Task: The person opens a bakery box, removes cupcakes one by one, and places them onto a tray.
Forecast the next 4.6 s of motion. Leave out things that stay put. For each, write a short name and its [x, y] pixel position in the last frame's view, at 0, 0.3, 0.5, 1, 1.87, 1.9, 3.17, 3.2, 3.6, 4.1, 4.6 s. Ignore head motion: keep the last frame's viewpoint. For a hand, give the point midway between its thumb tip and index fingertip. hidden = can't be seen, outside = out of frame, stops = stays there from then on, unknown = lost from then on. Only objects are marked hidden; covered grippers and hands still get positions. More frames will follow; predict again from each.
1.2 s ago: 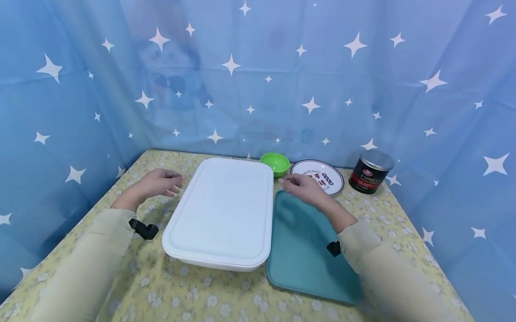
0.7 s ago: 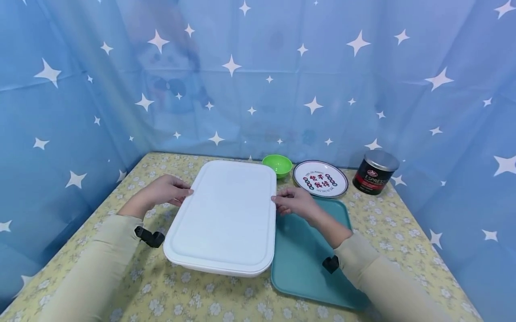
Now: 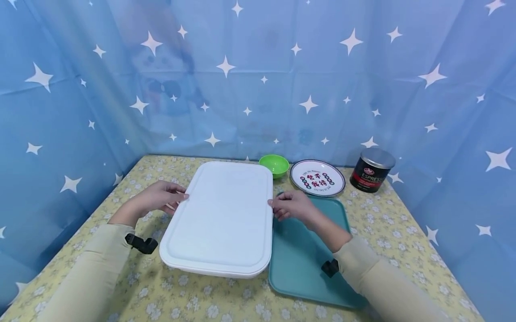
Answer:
white plastic box lid: [223, 213] [224, 212] [224, 211] [224, 208] [214, 203] [213, 203] [177, 197] [176, 197] [162, 196] [159, 193] [147, 194]
left hand: [193, 194] [194, 193] [194, 193] [193, 190] [182, 186] [181, 186] [146, 178] [145, 177] [133, 177] [129, 176] [114, 179]
right hand: [277, 204] [277, 206] [277, 204] [277, 200] [267, 194] [266, 195] [231, 190] [230, 190] [219, 190] [213, 184] [199, 184]

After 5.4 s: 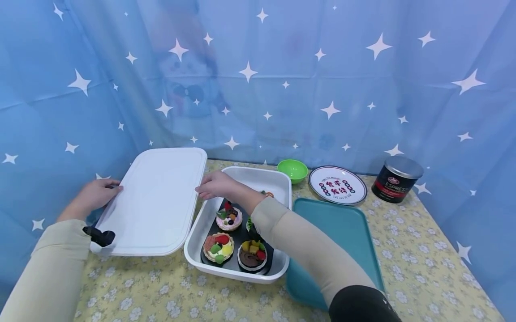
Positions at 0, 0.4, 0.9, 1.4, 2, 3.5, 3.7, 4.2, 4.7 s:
white plastic box lid: [155, 199] [154, 202] [156, 203] [157, 214] stops
left hand: [125, 185] [126, 189] [129, 196] [129, 205] [140, 197] [203, 187] [211, 190] [218, 192] [218, 195]
right hand: [202, 190] [200, 194] [200, 195] [201, 192] [206, 185] [268, 187] [270, 192] [268, 199] [268, 203]

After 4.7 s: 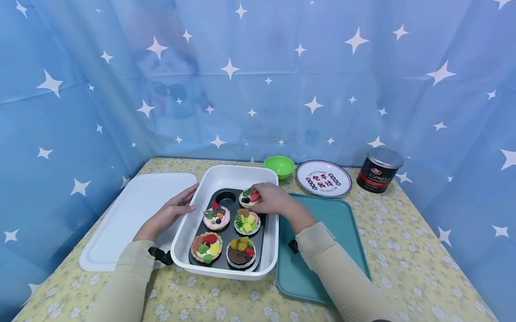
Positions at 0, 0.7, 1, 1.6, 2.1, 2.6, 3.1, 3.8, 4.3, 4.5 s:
cream cupcake with strawberries and dark berries: [251, 198] [251, 198] [251, 198] [252, 198] [251, 198] [249, 197] [249, 195] [249, 192] [257, 188] [262, 187]
right hand: [256, 200] [256, 200] [257, 199] [257, 199] [256, 199] [254, 197] [253, 195] [251, 194] [259, 189] [262, 188]

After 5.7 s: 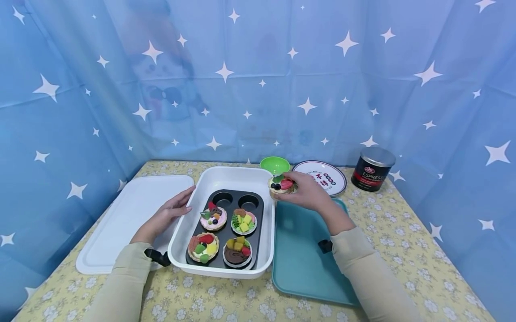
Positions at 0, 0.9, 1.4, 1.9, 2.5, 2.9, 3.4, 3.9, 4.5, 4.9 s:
cream cupcake with strawberries and dark berries: [282, 187] [292, 190] [293, 193] [294, 195] [293, 197] [292, 198] stops
right hand: [283, 188] [295, 190] [297, 192] [297, 194] [297, 196] [296, 196] [296, 194] [295, 192] [291, 189] [282, 185]

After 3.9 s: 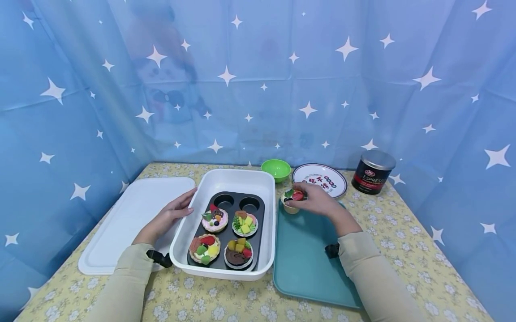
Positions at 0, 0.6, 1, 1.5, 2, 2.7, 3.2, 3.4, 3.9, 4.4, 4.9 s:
right hand: [296, 194] [292, 191] [283, 187] [261, 189] [237, 201] [221, 214] [219, 217] stops

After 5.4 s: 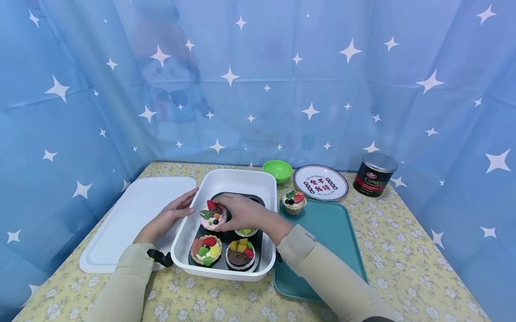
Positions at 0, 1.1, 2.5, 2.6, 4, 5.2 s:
pink-frosted fruit cupcake: [213, 216] [223, 205] [277, 189] [280, 189] [323, 183] [324, 202]
right hand: [219, 216] [230, 205] [282, 191] [285, 190] [333, 183] [333, 200]

